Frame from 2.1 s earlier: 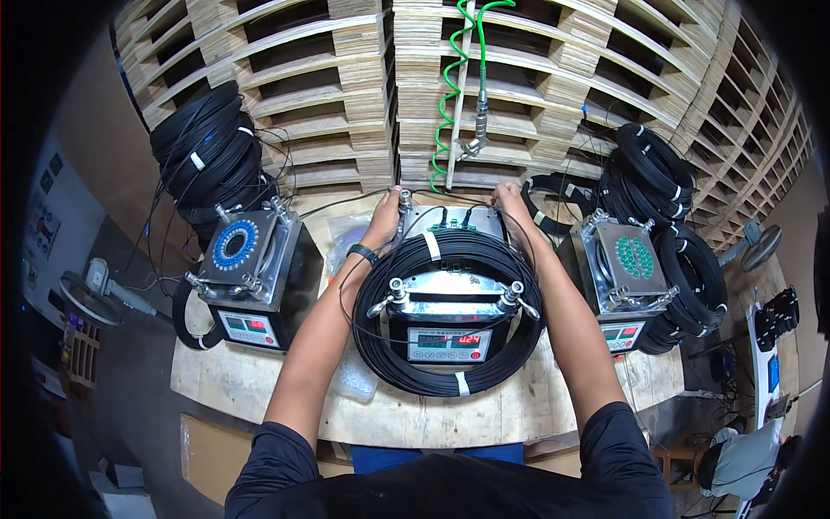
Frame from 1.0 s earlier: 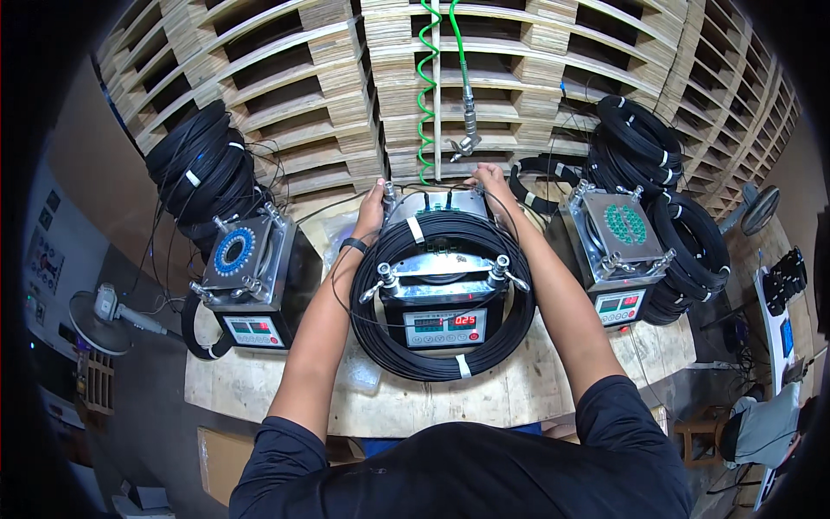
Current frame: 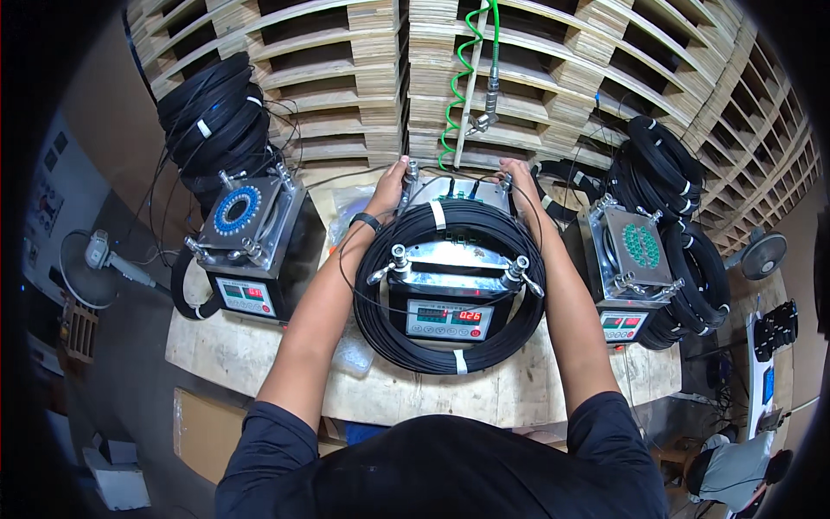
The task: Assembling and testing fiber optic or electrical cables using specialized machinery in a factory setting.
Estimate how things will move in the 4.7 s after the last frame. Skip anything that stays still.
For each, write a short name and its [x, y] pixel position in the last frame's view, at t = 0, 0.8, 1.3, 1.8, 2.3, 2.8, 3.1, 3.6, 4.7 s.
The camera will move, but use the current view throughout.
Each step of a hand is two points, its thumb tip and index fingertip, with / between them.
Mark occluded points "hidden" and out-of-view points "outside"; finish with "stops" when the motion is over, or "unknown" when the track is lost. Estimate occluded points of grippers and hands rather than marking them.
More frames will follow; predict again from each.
left hand: [407, 157]/[415, 172] [409, 159]/[419, 173] [404, 153]/[413, 168] [407, 157]/[413, 167] [353, 222]/[339, 234] [391, 275]/[372, 277] [388, 280]/[372, 282] [338, 226]/[343, 230] [412, 185]/[385, 157]
right hand: [506, 162]/[502, 159] [507, 165]/[502, 165] [504, 158]/[500, 159] [505, 160]/[504, 166] [552, 195]/[549, 202] [527, 270]/[540, 285] [526, 275]/[537, 293] [563, 252]/[549, 269] [514, 177]/[529, 177]

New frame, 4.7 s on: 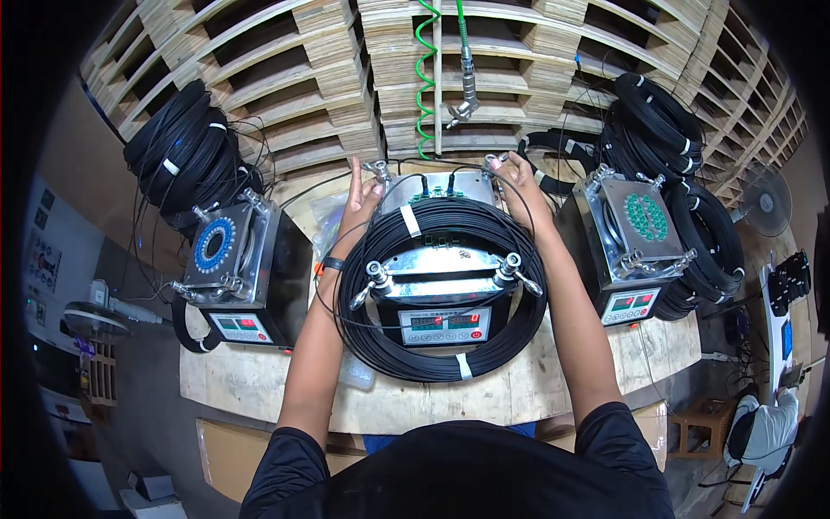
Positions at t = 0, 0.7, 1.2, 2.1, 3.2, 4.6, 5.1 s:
left hand: [383, 186]/[351, 161] [380, 184]/[359, 157] [374, 166]/[401, 168] [405, 298]/[380, 308] [387, 270]/[388, 250] [391, 272]/[383, 254] [440, 139]/[392, 93]
right hand: [491, 160]/[511, 156] [468, 170]/[469, 164] [471, 170]/[470, 165] [470, 154]/[466, 154] [527, 279]/[535, 274] [476, 280]/[481, 273] [446, 144]/[456, 121]

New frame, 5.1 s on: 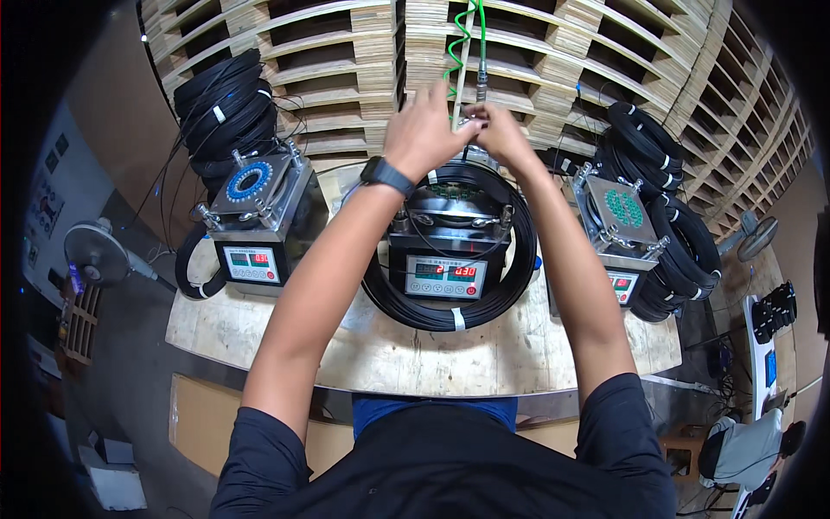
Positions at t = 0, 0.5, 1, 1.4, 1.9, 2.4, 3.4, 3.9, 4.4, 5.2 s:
coil of black cable with white tape: [449, 247] [449, 247] [449, 247] [449, 247] [449, 247] [449, 247] [449, 247] [440, 247] [439, 246] [472, 268]
left hand: [450, 118]/[421, 82] [433, 160]/[418, 121] [434, 160]/[430, 151] [432, 160]/[423, 152] [432, 160]/[430, 149] [430, 138]/[425, 136] [429, 135]/[429, 125] [422, 180]/[426, 159] [420, 186]/[421, 156] [459, 205]/[467, 160]
right hand: [452, 131]/[461, 116] [453, 166]/[460, 162] [450, 165]/[455, 160] [448, 164]/[452, 159] [449, 164]/[454, 155] [444, 150]/[452, 145] [452, 140]/[451, 135] [468, 160]/[466, 156] [459, 191]/[468, 159] [520, 211]/[532, 164]

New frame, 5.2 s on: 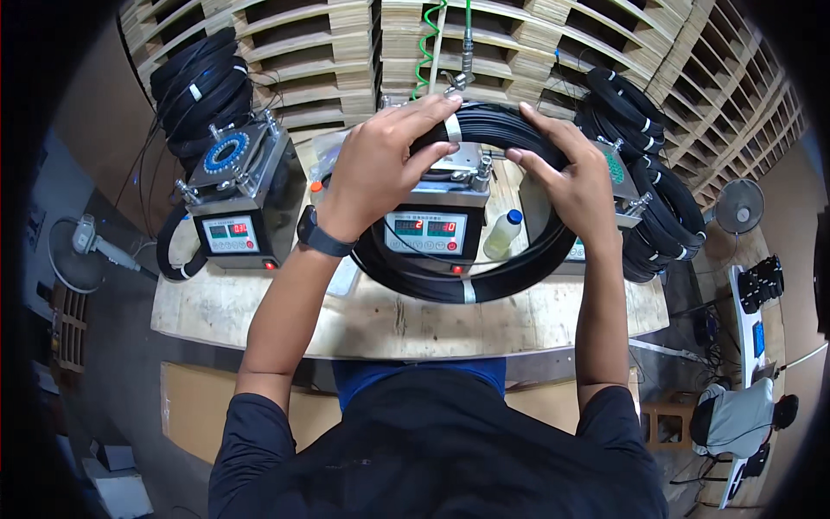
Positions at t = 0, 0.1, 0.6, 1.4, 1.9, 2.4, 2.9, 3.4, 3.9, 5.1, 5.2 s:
coil of black cable with white tape: [463, 204] [455, 237] [426, 353] [419, 340] stops
square metal polishing plate with green connectors: [434, 123] [434, 123] [434, 123] [434, 123] [434, 123] [431, 131] [430, 116] [413, 112] [379, 107] [380, 82] [382, 79]
left hand: [449, 144]/[457, 100] [440, 175]/[447, 133] [407, 294]/[404, 278] [400, 287]/[389, 279] [385, 217]/[365, 217] [400, 154]/[389, 134] [397, 131]/[393, 124] [398, 147]/[383, 137] [403, 159]/[372, 148] [390, 165]/[363, 144] [386, 165]/[363, 143]
right hand: [511, 152]/[523, 107] [503, 181]/[512, 139] [438, 290]/[445, 276] [461, 303]/[466, 277] [495, 247]/[498, 237] [476, 122]/[475, 132] [476, 113]/[477, 127] [462, 84]/[461, 98] [391, 47]/[401, 65] [453, 62]/[482, 60] [447, 63]/[474, 63]

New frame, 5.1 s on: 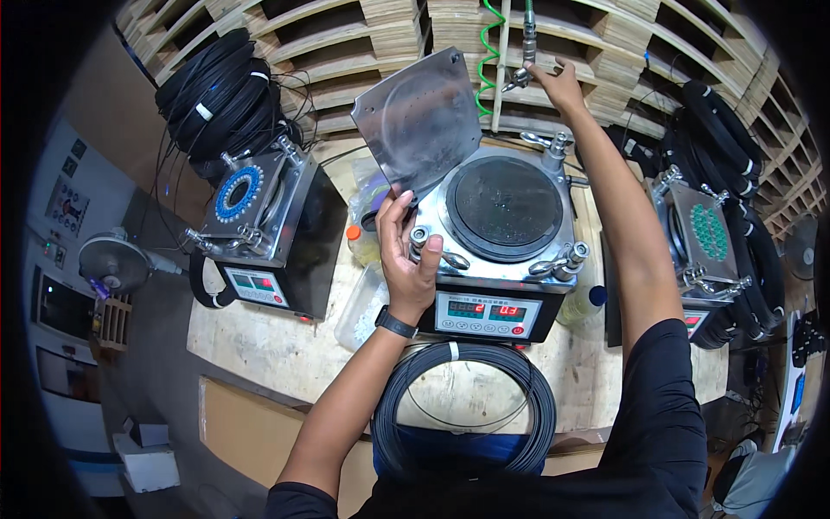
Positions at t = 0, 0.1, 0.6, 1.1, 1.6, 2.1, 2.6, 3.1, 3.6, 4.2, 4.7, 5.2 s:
metal spray gun on green hose: [524, 70] [524, 70] [530, 73] [578, 90] [637, 240] [613, 250] [639, 206] [600, 182] [592, 177] [576, 170] [540, 126] [572, 163]
left hand: [441, 238]/[406, 194] [436, 239]/[405, 194] [421, 244]/[414, 199] [435, 232]/[419, 201] [449, 223]/[448, 184] [448, 216]/[426, 165] [448, 217]/[425, 165] [445, 216]/[423, 167] [443, 213]/[421, 165] [441, 211]/[422, 163] [447, 216]/[425, 167] [444, 217]/[421, 168]
right hand: [523, 65]/[558, 62] [516, 65]/[548, 65] [521, 73]/[540, 66] [559, 96]/[556, 108] [609, 269]/[601, 199] [591, 241]/[572, 206] [617, 194]/[608, 156] [567, 177]/[556, 161] [553, 177]/[556, 180] [534, 176]/[546, 181] [500, 132]/[510, 132] [534, 159]/[542, 171]

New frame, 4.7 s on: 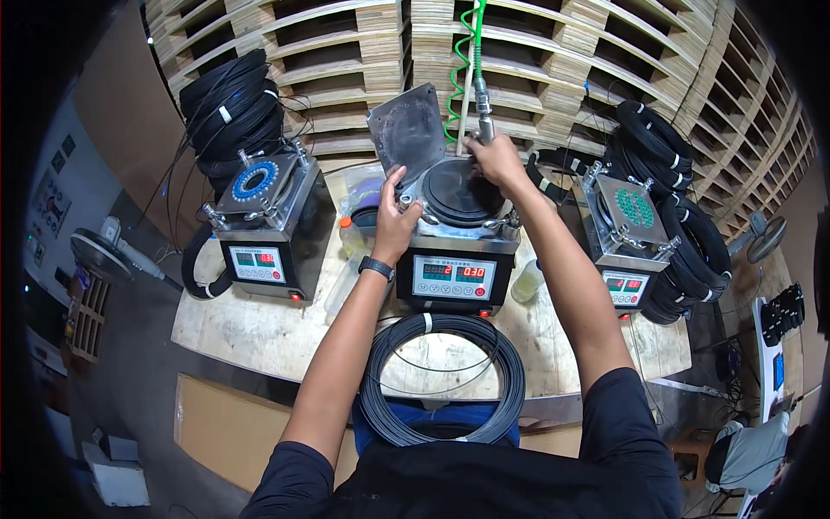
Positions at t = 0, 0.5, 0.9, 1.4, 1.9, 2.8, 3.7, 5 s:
metal spray gun on green hose: [485, 138] [507, 158] [486, 146] [503, 155] [486, 160] [464, 145] [461, 99] [454, 125]
left hand: [419, 203]/[403, 169] [417, 204]/[401, 169] [417, 205]/[400, 169] [418, 203]/[402, 169] [419, 205]/[403, 170] [423, 206]/[405, 169] [421, 208]/[404, 174] [424, 203]/[422, 179]
right hand: [457, 144]/[465, 145] [481, 158]/[487, 168] [475, 157]/[478, 154] [477, 159]/[474, 150] [460, 157]/[458, 162] [452, 121]/[444, 133] [458, 76]/[449, 87] [431, 131]/[437, 146]

